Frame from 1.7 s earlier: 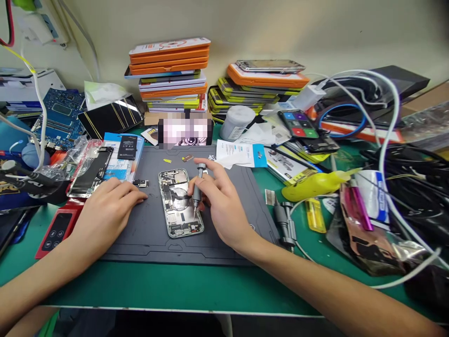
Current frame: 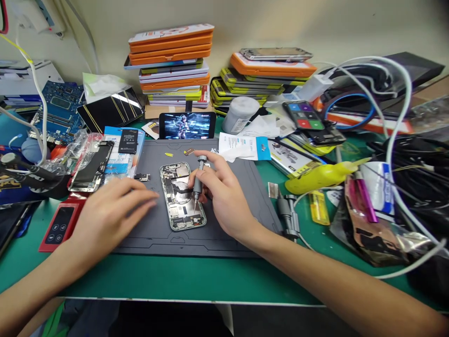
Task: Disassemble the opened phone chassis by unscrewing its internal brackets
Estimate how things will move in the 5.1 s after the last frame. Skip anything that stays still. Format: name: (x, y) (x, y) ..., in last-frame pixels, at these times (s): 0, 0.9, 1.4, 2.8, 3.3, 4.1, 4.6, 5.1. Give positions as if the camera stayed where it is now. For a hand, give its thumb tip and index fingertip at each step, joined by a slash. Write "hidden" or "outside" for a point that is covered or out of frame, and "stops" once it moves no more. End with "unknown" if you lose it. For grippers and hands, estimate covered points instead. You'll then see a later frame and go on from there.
gray precision screwdriver: (199, 182) (199, 181) (199, 180) (194, 205) (195, 202) stops
left hand: (150, 202)/(157, 199) (165, 207)/(175, 203) (167, 203)/(173, 205) (139, 182)/(143, 185) (138, 179)/(144, 181) (140, 185)/(144, 186) (135, 183)/(142, 188) (145, 184)/(149, 184)
right hand: (196, 170)/(193, 156) (196, 170)/(193, 156) (195, 169)/(193, 155) (187, 208)/(184, 212) (184, 207)/(182, 213) (185, 206)/(182, 212) (184, 206)/(182, 215) (184, 204)/(181, 211)

